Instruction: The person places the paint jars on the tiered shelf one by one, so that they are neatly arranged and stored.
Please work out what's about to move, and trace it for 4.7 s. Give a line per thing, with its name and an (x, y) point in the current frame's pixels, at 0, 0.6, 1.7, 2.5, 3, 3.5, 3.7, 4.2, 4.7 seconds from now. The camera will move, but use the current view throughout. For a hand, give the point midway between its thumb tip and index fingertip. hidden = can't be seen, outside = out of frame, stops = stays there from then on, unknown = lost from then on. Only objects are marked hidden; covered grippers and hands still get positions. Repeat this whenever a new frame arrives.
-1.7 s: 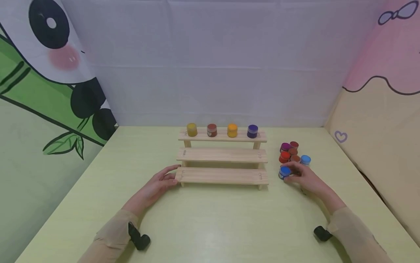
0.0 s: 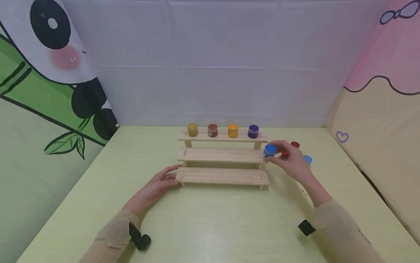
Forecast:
blue paint jar: (270, 150) (251, 150) (219, 152) (203, 150) (197, 150) (192, 151) stops
right hand: (262, 150) (243, 150) (212, 151) (198, 149) (191, 150) (188, 149) stops

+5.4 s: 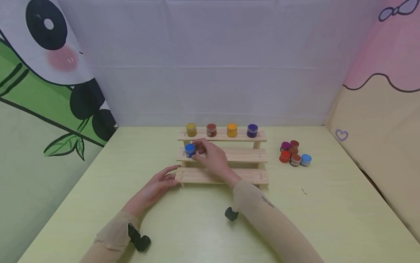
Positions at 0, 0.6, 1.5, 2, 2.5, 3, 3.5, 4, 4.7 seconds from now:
right hand: (187, 149) (189, 149) (206, 143) (227, 133) (246, 130) (263, 129) (273, 131) (278, 136) (277, 145)

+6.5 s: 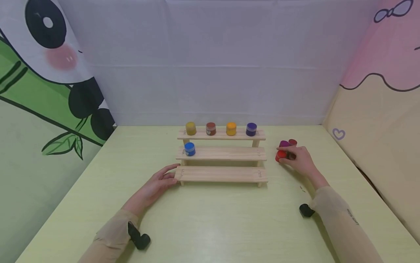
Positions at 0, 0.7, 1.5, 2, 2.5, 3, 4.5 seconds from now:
red paint jar: (281, 156) (280, 157) (278, 147) (272, 147) (253, 149) (235, 150) (211, 149)
right hand: (272, 154) (272, 155) (271, 144) (264, 145) (245, 148) (227, 148) (205, 148)

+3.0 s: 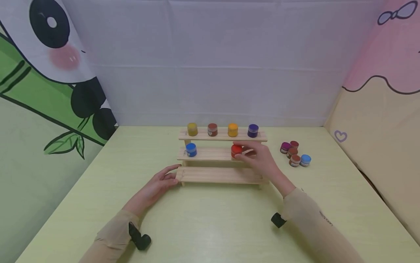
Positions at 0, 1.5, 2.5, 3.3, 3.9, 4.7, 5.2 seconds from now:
red paint jar: (236, 151) (213, 150) stops
right hand: (229, 149) (206, 149) (206, 149) (206, 149) (206, 148) (212, 148) (223, 146)

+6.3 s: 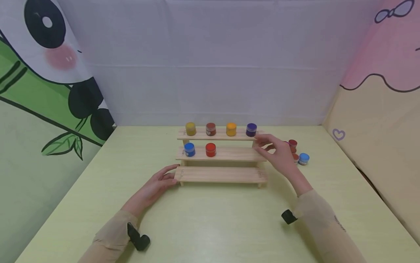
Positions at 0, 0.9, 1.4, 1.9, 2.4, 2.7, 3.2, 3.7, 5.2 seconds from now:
right hand: (249, 142) (268, 146) (278, 148) (283, 153) (285, 155) (285, 157) (282, 161) stops

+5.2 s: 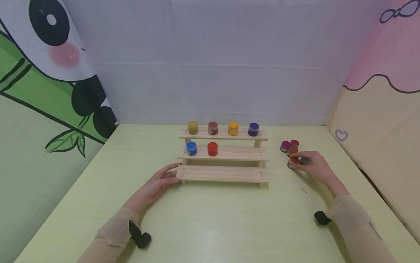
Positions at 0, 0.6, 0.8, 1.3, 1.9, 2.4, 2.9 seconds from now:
brown paint jar: (293, 163) (291, 154) (290, 151) (285, 145) (276, 143) (263, 146) (252, 148)
right hand: (284, 161) (282, 153) (280, 150) (277, 142) (267, 141) (255, 145) (244, 146)

